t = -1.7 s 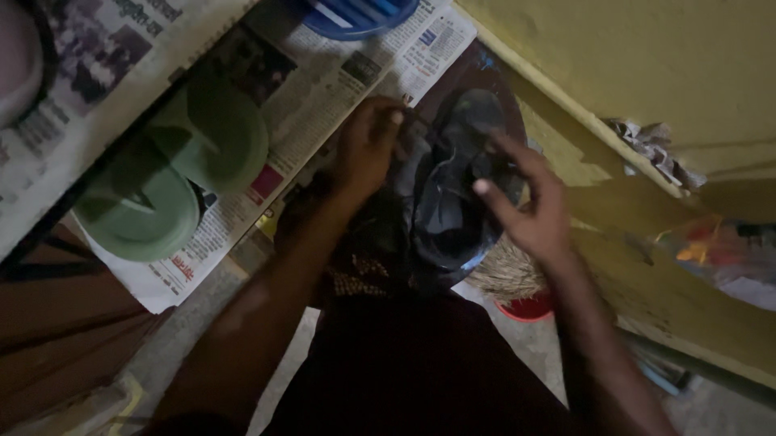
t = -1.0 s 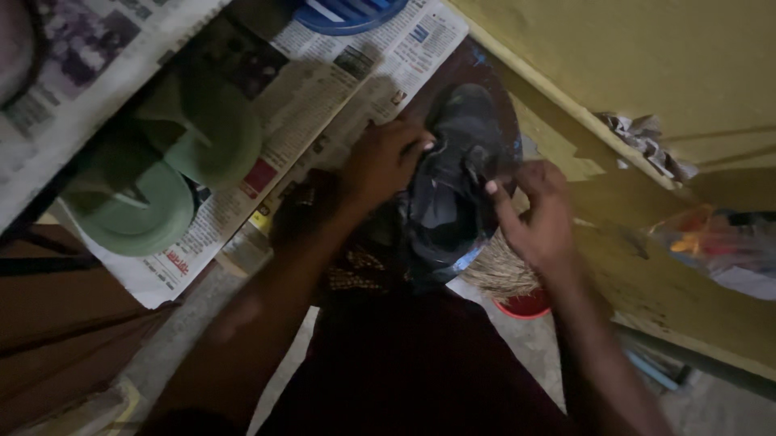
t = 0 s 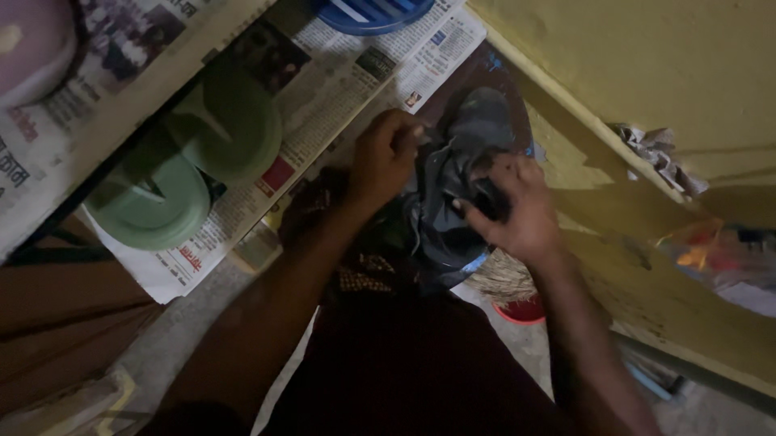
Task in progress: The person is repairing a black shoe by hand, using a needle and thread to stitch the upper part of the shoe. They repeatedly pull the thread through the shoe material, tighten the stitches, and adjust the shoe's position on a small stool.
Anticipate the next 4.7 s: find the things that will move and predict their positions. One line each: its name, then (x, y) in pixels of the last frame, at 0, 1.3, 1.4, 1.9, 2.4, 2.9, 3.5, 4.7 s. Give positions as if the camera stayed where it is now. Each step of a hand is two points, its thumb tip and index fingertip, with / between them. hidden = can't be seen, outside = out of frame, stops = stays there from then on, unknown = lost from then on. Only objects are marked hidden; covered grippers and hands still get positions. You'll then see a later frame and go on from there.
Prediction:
black shoelace: (428, 137) (457, 155) (469, 157) (530, 180) (522, 187) (520, 195) (500, 190) (545, 200)
left hand: (414, 132)/(415, 126) (440, 171)/(446, 156) (451, 173)/(458, 157) (489, 209)/(509, 199) (474, 209)/(487, 211) (488, 210)/(532, 180) (468, 184)/(478, 173) (483, 151)/(494, 134)
right hand: (465, 209)/(479, 173) (505, 203)/(521, 165) (513, 203)/(517, 179) (548, 194)/(542, 179) (554, 185)/(546, 173) (511, 210)/(510, 192) (530, 203)/(525, 184) (571, 213)/(554, 229)

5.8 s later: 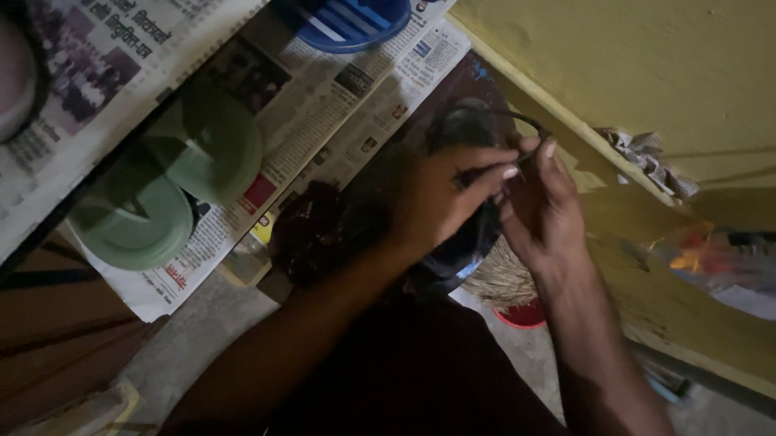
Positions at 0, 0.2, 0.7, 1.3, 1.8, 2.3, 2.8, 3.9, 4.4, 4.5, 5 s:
black shoelace: (529, 125) (526, 149) (520, 124) (503, 143) (500, 157) (477, 176) (483, 175) (497, 167) (494, 159) (498, 156) (479, 173)
left hand: (507, 178)/(511, 155) (506, 161)/(517, 146) (506, 127)/(508, 113) (494, 134)/(484, 140) (498, 150)/(475, 142) (478, 197)/(471, 165) (483, 192)/(471, 157) (486, 169)/(487, 166) (489, 160)/(486, 154) (487, 163)/(477, 152) (477, 180)/(464, 167)
right hand: (557, 145)/(529, 148) (553, 151)/(536, 161) (529, 131)/(534, 102) (516, 151)/(513, 134) (517, 160)/(517, 153) (508, 177)/(510, 167) (511, 182)/(508, 175) (504, 174)/(503, 171) (504, 164)/(503, 160) (511, 160)/(508, 156) (505, 172)/(502, 169)

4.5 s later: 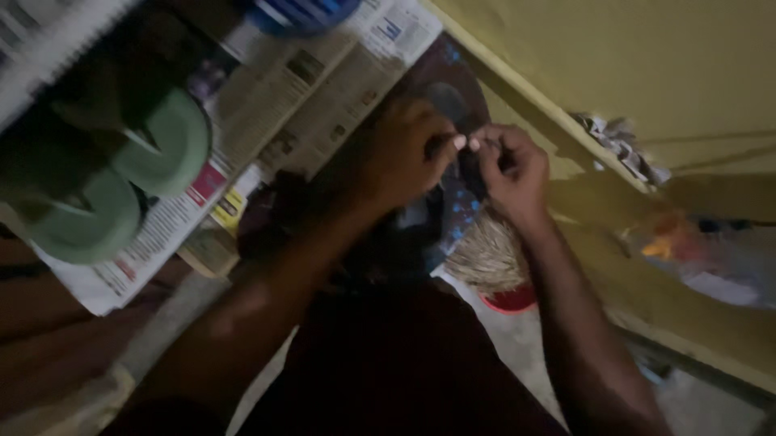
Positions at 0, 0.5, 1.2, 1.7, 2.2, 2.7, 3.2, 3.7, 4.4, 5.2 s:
black shoelace: (467, 139) (449, 158) (448, 157) (442, 158) (447, 157) (452, 157) (454, 160) (453, 158) (435, 162) (448, 155)
left hand: (454, 147)/(445, 136) (447, 166)/(434, 152) (434, 161)/(437, 155) (437, 166)/(440, 151) (441, 167)/(445, 151) (446, 164)/(445, 153) (445, 167)/(444, 157) (448, 170)/(440, 155) (427, 170)/(418, 158) (438, 173)/(438, 151)
right hand: (482, 144)/(478, 139) (477, 157)/(474, 153) (477, 160)/(475, 159) (468, 162)/(475, 161) (468, 162)/(472, 160) (470, 163)/(471, 159) (468, 166)/(468, 159) (472, 170)/(472, 148) (470, 165)/(478, 153) (465, 171)/(468, 159)

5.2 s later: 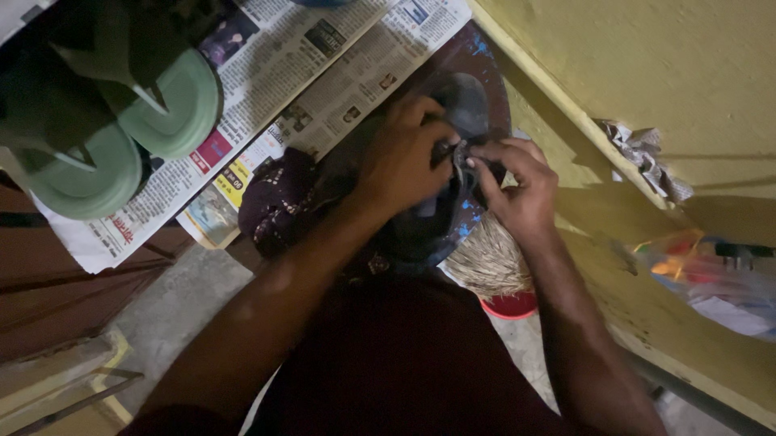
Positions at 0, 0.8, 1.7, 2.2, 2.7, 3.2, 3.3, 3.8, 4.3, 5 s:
black shoelace: (456, 145) (455, 146) (455, 149) (458, 149) (459, 149) (462, 147) (463, 146) (468, 147) (467, 145) (474, 146)
left hand: (444, 164)/(446, 140) (445, 153)/(449, 139) (446, 158)/(445, 145) (449, 157)/(448, 146) (450, 157)/(446, 148) (454, 156)/(448, 148) (457, 156)/(448, 150) (465, 154)/(450, 148) (462, 157)/(450, 142) (469, 163)/(464, 138)
right hand: (472, 163)/(476, 151) (482, 158)/(478, 146) (479, 164)/(472, 150) (475, 159)/(485, 147) (473, 156)/(491, 148) (472, 159)/(486, 137) (474, 157)/(487, 139) (476, 154)/(494, 140) (473, 154)/(474, 142) (476, 158)/(488, 141)

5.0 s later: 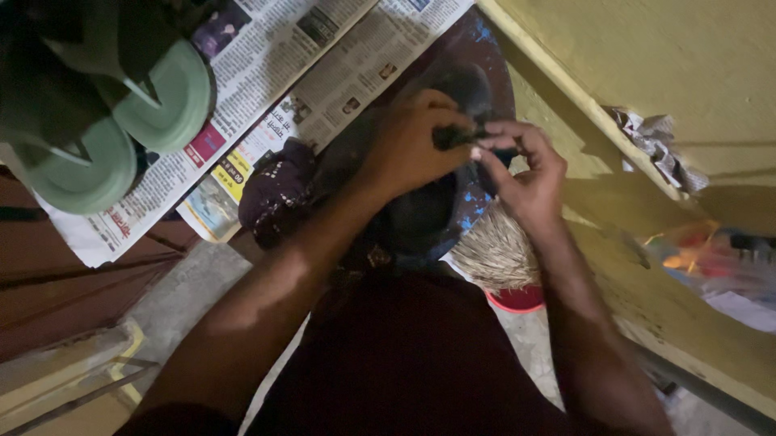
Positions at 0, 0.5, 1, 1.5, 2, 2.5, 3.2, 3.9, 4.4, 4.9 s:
black shoelace: (475, 137) (474, 146) (477, 151) (469, 146) (464, 144) (468, 143) (470, 144) (470, 140) (465, 136) (459, 134)
left hand: (470, 154)/(465, 130) (463, 154)/(460, 140) (470, 158)/(465, 148) (465, 156)/(456, 143) (465, 158)/(456, 140) (468, 156)/(466, 139) (464, 153)/(460, 141) (464, 149)/(457, 140) (466, 150)/(459, 132) (448, 138)/(439, 131)
right hand: (477, 150)/(489, 131) (480, 154)/(485, 139) (484, 158)/(491, 148) (478, 155)/(478, 141) (480, 147)/(478, 141) (488, 151)/(484, 145) (478, 153)/(476, 139) (483, 151)/(477, 132) (477, 142)/(478, 134) (479, 153)/(479, 144)

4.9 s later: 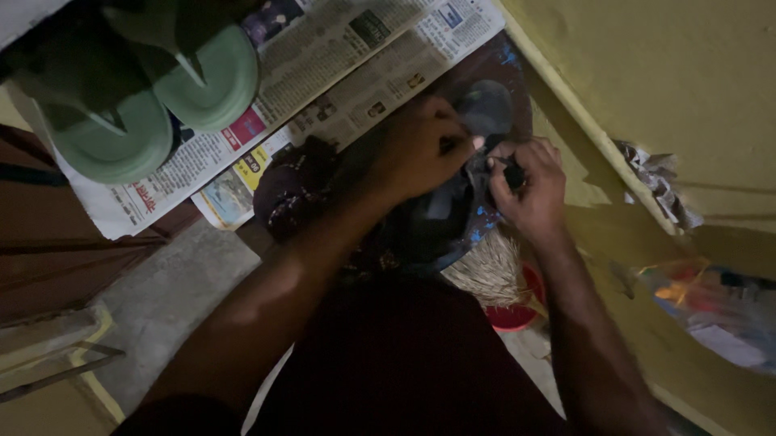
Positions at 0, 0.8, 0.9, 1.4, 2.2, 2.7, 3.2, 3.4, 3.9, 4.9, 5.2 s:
left hand: (470, 149)/(461, 141) (469, 164)/(473, 145) (471, 165)/(473, 147) (471, 165)/(473, 149) (468, 175)/(468, 153) (467, 170)/(470, 148) (475, 161)/(476, 147) (475, 160)/(476, 150) (476, 157)/(472, 148) (475, 156)/(469, 150) (483, 164)/(471, 153)
right hand: (498, 167)/(500, 158) (505, 165)/(506, 157) (505, 166)/(508, 156) (501, 163)/(505, 155) (494, 166)/(495, 153) (498, 168)/(500, 156) (500, 169)/(500, 155) (501, 170)/(498, 157) (501, 165)/(505, 156) (498, 162)/(516, 149) (507, 166)/(516, 141)

